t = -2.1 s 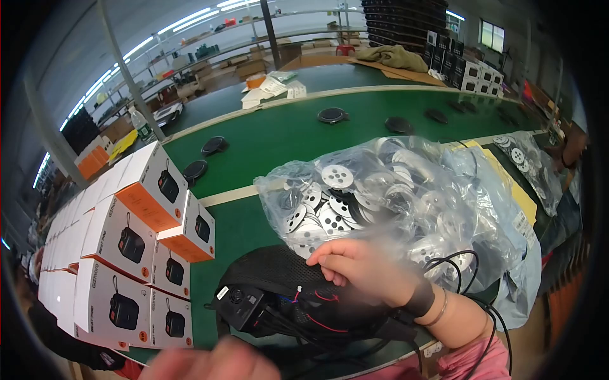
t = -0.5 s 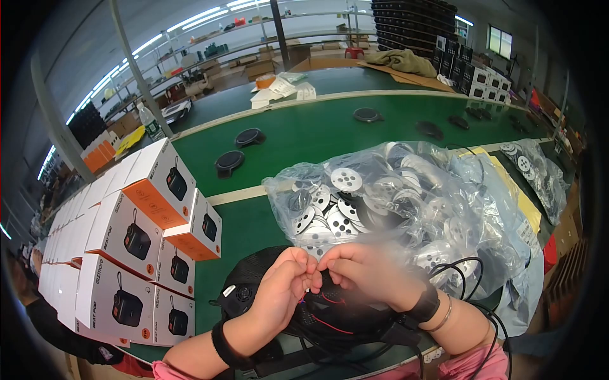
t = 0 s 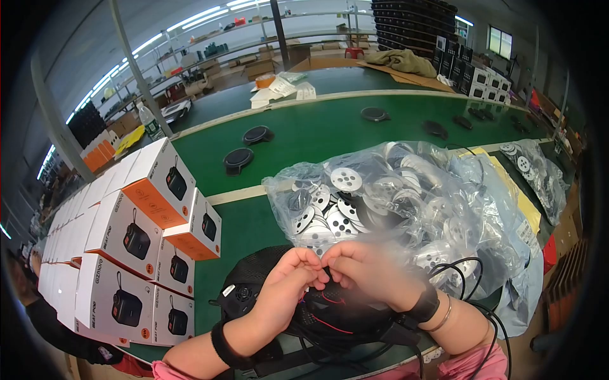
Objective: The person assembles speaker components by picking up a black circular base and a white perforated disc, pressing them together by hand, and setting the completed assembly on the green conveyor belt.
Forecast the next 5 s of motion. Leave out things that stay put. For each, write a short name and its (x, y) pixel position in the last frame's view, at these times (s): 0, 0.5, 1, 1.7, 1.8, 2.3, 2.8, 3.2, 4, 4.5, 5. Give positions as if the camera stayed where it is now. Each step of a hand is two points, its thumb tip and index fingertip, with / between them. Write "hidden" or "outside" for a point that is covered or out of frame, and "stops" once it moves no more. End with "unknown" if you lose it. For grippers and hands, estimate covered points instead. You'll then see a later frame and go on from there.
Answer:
left hand: (313, 271)/(317, 264) (313, 271)/(319, 263) (316, 268)/(326, 260) (319, 265)/(326, 262) (319, 265)/(327, 263) (319, 268)/(326, 264) (320, 270)/(327, 266) (322, 267)/(328, 266) (325, 271)/(329, 264) (326, 273)/(330, 265) (327, 268)/(330, 261)
right hand: (333, 265)/(324, 268) (329, 266)/(324, 267) (331, 266)/(325, 261) (327, 265)/(317, 255) (326, 265)/(317, 256) (331, 262)/(331, 261) (333, 259)/(333, 263) (333, 260)/(335, 264) (336, 258)/(332, 261) (334, 263)/(324, 263) (335, 260)/(326, 261)

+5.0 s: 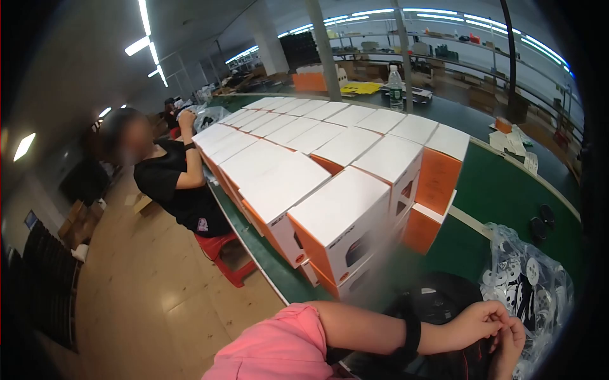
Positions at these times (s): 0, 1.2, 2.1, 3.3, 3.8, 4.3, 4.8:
black circular speaker base: hidden hidden (463, 172) (463, 172) (468, 181) (472, 191) (477, 201)
left hand: (499, 327)/(504, 324) (498, 331)/(501, 326) (501, 332)/(502, 325) (519, 152)/(514, 148) unknown

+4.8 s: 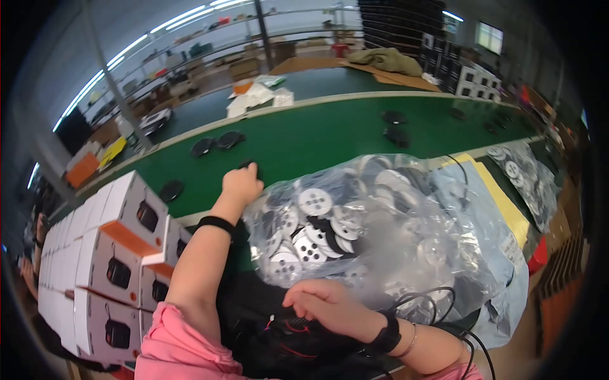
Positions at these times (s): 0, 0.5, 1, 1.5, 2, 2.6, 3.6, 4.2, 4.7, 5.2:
black circular speaker base: (249, 170) (230, 197) (250, 318) (244, 310) (250, 323) (259, 339) (295, 351) (297, 354) (293, 349) (265, 349)
black perforated adhesive disc: hidden hidden hidden hidden (252, 312) (271, 301) (278, 305) (285, 308) (280, 304) (285, 317)
white perforated backing paper: hidden hidden hidden hidden (252, 312) (271, 301) (287, 317) (286, 308) (288, 315) (288, 310)
left hand: (256, 181)/(250, 169) (214, 191)/(215, 185) (234, 308)/(247, 305) (244, 308)/(259, 315) (250, 316)/(258, 292) (261, 318)/(274, 308) (279, 321)/(278, 329) (282, 323)/(283, 331) (281, 322)/(280, 328) (286, 342)/(276, 345)
right hand: (296, 302)/(289, 307) (294, 302)/(288, 302) (318, 241)/(326, 234) (319, 233)/(324, 231) (278, 344)/(280, 335) (293, 332)/(288, 326) (296, 324)/(292, 318) (293, 328)/(295, 323) (296, 330)/(296, 324) (292, 343)/(301, 339)

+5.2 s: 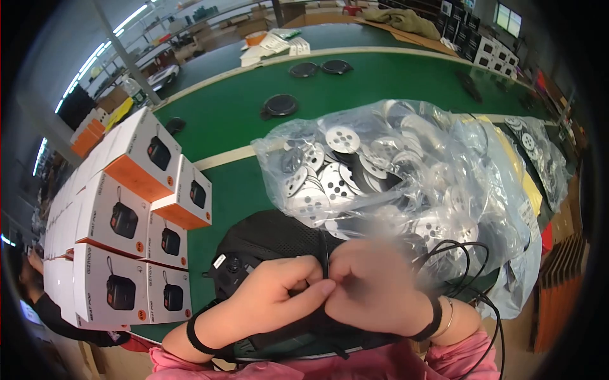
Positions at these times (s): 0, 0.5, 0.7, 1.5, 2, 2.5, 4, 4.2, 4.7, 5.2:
black circular speaker base: (276, 306) (234, 311) (235, 322) (294, 278) (294, 247) (296, 250) (310, 268) (312, 276) (321, 285) (326, 287)
black perforated adhesive disc: (323, 252) (234, 260) (239, 271) (419, 216) (369, 233) (376, 249) (317, 258) (318, 266) (330, 274) (334, 276)
white perforated backing paper: (329, 241) (334, 228) hidden hidden hidden hidden (282, 235) stops
left hand: (324, 283)/(310, 289) (212, 270)/(221, 282) (209, 277)/(227, 279) (265, 207)/(308, 245) (259, 247)/(289, 215) (268, 231)/(291, 209) (283, 295)/(298, 255) (291, 300)/(305, 261) (303, 301)/(313, 272) (306, 300)/(317, 279)
right hand: (330, 285)/(342, 277) (337, 247)/(339, 243) (322, 245)/(326, 243) (437, 210)/(418, 196) (382, 236)/(357, 204) (388, 260)/(371, 240) (354, 283)/(342, 268) (355, 293)/(340, 278) (363, 308)/(344, 289) (356, 301)/(343, 293)

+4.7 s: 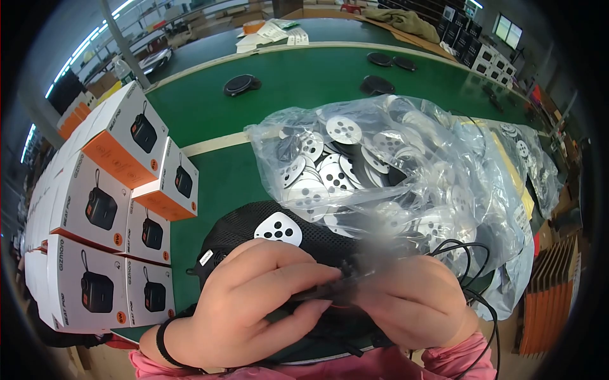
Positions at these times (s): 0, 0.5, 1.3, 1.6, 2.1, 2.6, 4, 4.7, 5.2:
black circular speaker base: (328, 288) (331, 291) (321, 279) (314, 271) (316, 247) (242, 63) (257, 87) stops
white perforated backing paper: (278, 230) (278, 230) (278, 230) (278, 230) (278, 230) (278, 230) (273, 274) (416, 353) hidden
left hand: (312, 307)/(328, 275) (316, 306)/(332, 282) (308, 300)/(324, 270) (278, 277)/(311, 258) (257, 238)/(309, 228) (201, 67)/(213, 57) (268, 248)/(265, 253) (323, 287)/(333, 279) (324, 287)/(331, 278)
right hand: (378, 313)/(361, 293) (369, 305)/(359, 298) (365, 296)/(356, 276) (352, 275)/(355, 262) (355, 268)/(333, 226) (356, 241)/(341, 210) (330, 312)/(325, 280) (409, 349)/(400, 349) (422, 318)/(415, 323)

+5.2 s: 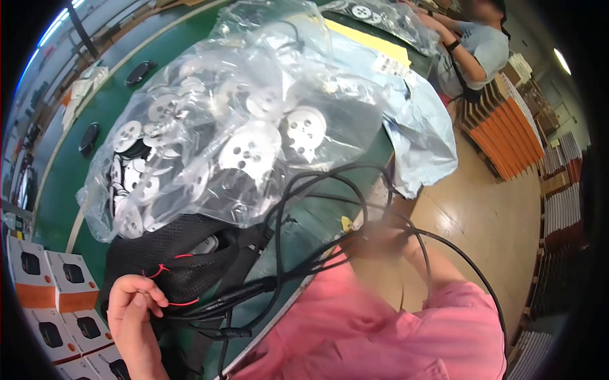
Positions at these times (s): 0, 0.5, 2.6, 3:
left hand: (139, 295)/(145, 282) (117, 284)/(130, 279) (114, 278)/(128, 269) unknown
right hand: (361, 227)/(359, 234) outside unknown

